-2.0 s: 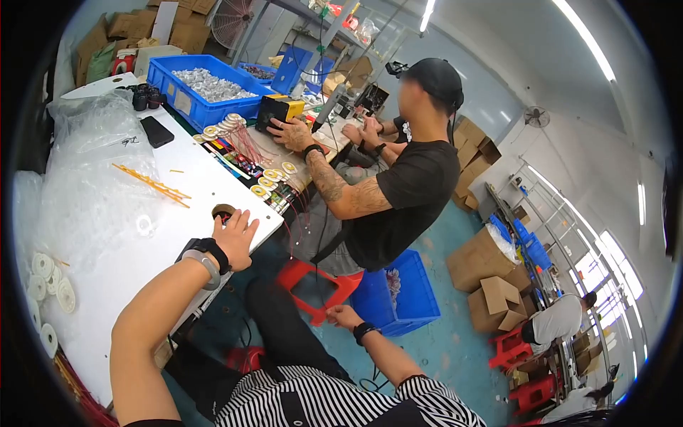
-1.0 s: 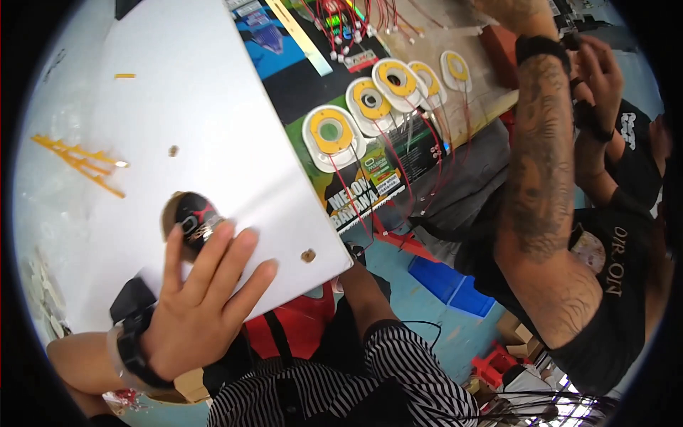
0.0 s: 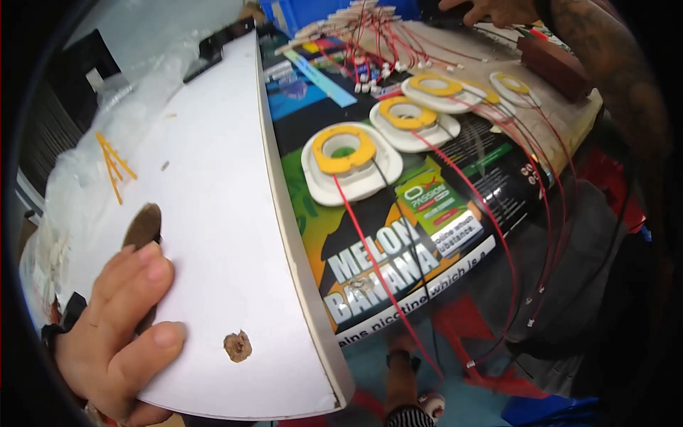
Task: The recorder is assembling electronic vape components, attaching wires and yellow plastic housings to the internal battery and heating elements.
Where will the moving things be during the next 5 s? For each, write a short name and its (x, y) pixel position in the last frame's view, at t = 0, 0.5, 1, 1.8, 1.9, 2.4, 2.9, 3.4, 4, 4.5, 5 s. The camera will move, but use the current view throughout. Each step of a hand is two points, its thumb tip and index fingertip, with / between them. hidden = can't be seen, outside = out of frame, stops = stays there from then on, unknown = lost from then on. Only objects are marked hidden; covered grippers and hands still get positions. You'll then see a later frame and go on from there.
left hand: (201, 411)/(178, 325) (181, 402)/(147, 313) (184, 406)/(191, 347) unknown
right hand: (313, 318)/(312, 314) (309, 330)/(308, 326) (364, 379)/(365, 377) unknown

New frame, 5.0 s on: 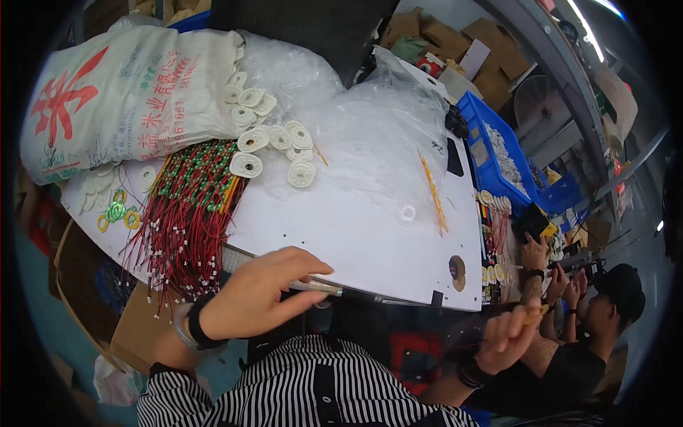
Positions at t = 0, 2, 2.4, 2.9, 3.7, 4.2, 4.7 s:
yellow ring circuit board with wires: (536, 313) (403, 299) (404, 296) (400, 298) (414, 308) (406, 298) (398, 298)
yellow ring circuit board with wires: hidden hidden hidden hidden (430, 316) (416, 310) (412, 306)
clear plastic ring: hidden (381, 242) (401, 292) (393, 296) (409, 298) (405, 295) (400, 294)
left hand: (320, 300)/(327, 272) (377, 242)/(385, 231) (393, 297)/(405, 277) (389, 291)/(394, 283) (400, 293)/(407, 290) (399, 293)/(407, 288) (393, 296)/(399, 288)
right hand: (539, 316)/(531, 301) (405, 303)/(398, 302) (408, 298)/(398, 298) (406, 300)/(396, 296) (421, 314)/(423, 297) (403, 305)/(412, 291) (407, 303)/(403, 292)

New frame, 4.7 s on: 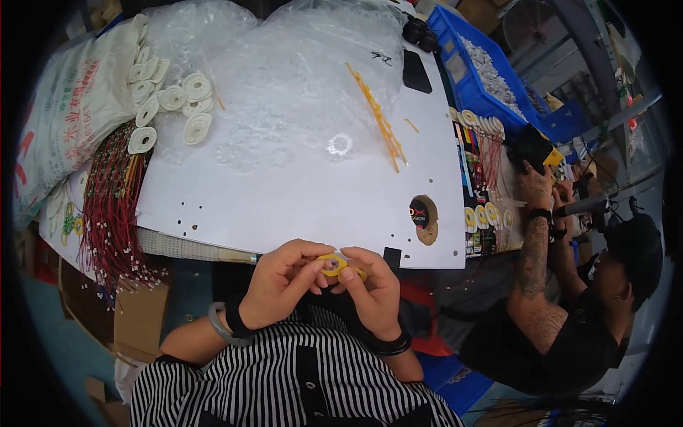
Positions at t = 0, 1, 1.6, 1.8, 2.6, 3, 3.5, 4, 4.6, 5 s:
yellow ring circuit board with wires: (332, 265) (325, 275) (317, 265) (324, 264) (320, 262) (397, 225) (478, 206) (479, 209) stops
yellow ring circuit board with wires: (355, 274) (352, 281) (347, 274) (352, 273) (333, 274) (414, 292) (444, 327) (420, 308) (386, 293) (362, 251)
white oval plastic housing: (196, 129) (213, 125) (311, 254) (321, 256) (328, 256) (400, 222) (478, 209) (479, 212) stops
left hand: (320, 265)/(330, 251) (209, 138)/(200, 125) (296, 258)/(302, 240) (304, 266)/(316, 244) (315, 266)/(316, 253) (388, 217)/(386, 212) (479, 203)/(471, 200) (464, 204)/(464, 199) (281, 159)/(289, 146) (277, 178)/(286, 162)
right hand: (346, 270)/(342, 255) (338, 277)/(332, 266) (331, 272)/(326, 252) (336, 270)/(333, 251) (335, 271)/(348, 248) (419, 291)/(421, 281) (456, 322)/(452, 319) (422, 310)/(419, 301) (388, 295)/(382, 276) (365, 261)/(358, 245)

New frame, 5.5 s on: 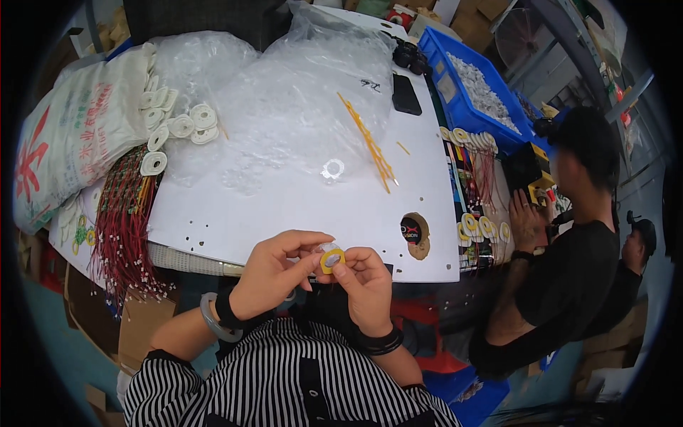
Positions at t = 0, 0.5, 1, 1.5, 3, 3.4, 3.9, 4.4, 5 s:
yellow ring circuit board with wires: (333, 260) (328, 267) (331, 269) (329, 272) (322, 287) (325, 273) (337, 285) (327, 287) (328, 286)
clear plastic ring: (327, 251) (326, 255) (331, 267) (328, 263) (321, 286) (324, 272) hidden hidden hidden
white oval plastic housing: (154, 163) (154, 163) (154, 163) (154, 163) (154, 163) (206, 199) (308, 256) (323, 275) (323, 280)
left hand: (319, 257)/(328, 240) (314, 260)/(320, 240) (313, 278)/(325, 252) (310, 276)/(321, 251) (194, 205)/(190, 186) (152, 170)/(151, 165) (299, 265)/(305, 252) (313, 266)/(324, 260) (319, 289)/(330, 273)
right hand: (339, 265)/(339, 256) (337, 273)/(339, 266) (339, 273)/(345, 262) (337, 277)/(343, 267) (330, 288)/(329, 281) (331, 275)/(330, 266) (343, 286)/(341, 278) (337, 291)/(336, 279) (333, 290)/(339, 272)

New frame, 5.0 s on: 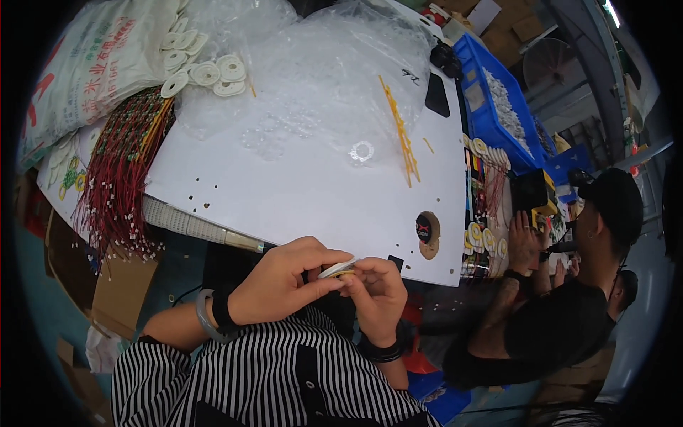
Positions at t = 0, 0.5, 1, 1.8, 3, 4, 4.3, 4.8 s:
yellow ring circuit board with wires: (343, 274) (360, 293) (483, 236) hidden hidden hidden hidden hidden
white oval plastic housing: (338, 267) (368, 288) (482, 237) hidden hidden hidden hidden hidden
green circuit board panel with red wires: (139, 120) (139, 120) (139, 120) (139, 120) (138, 125) (85, 178) (37, 146) (47, 93)
left hand: (336, 276)/(348, 261) (358, 291)/(375, 273) (324, 301)/(339, 287) (155, 163)/(141, 124) (127, 112)/(121, 122) (62, 190)/(53, 184) unknown
right hand: (344, 278)/(354, 260) (367, 295)/(372, 279) (487, 240)/(489, 239) (489, 239)/(496, 241) (144, 171)/(159, 138) (129, 215)/(147, 194) (139, 231)/(146, 194) (109, 179)/(109, 135)

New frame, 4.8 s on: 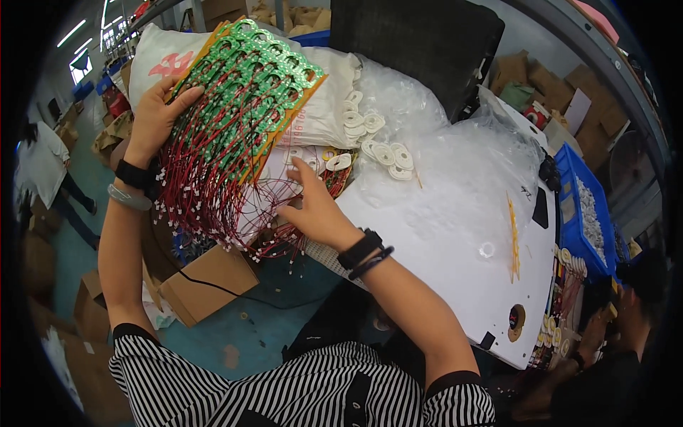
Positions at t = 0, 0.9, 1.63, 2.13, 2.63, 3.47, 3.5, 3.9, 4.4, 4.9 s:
green circuit board panel with red wires: (243, 94) (217, 50) (204, 76) (185, 74) (192, 52) (259, 59) (260, 58) (249, 60) stops
thin red and black wires with yellow ring: hidden hidden (320, 200) (316, 210) (275, 208) (312, 177) (311, 177) (311, 178) (308, 173) (295, 152)
left hand: (197, 90)/(197, 85) (174, 47)/(173, 47) (172, 74)/(167, 69) (150, 75)/(148, 76) (161, 51)/(157, 52) (241, 57)/(223, 62) (241, 57)/(223, 62) (259, 76)/(254, 68) (291, 148)/(296, 141) (291, 134)/(303, 119)
right hand: (286, 201)/(296, 167) (307, 176)/(307, 162) (335, 151)/(324, 164) (326, 151)/(319, 152) (289, 211)/(290, 206) (311, 180)/(317, 185) (311, 180)/(317, 185) (309, 183)/(313, 191) (312, 173)/(314, 184) (298, 152)/(299, 154)

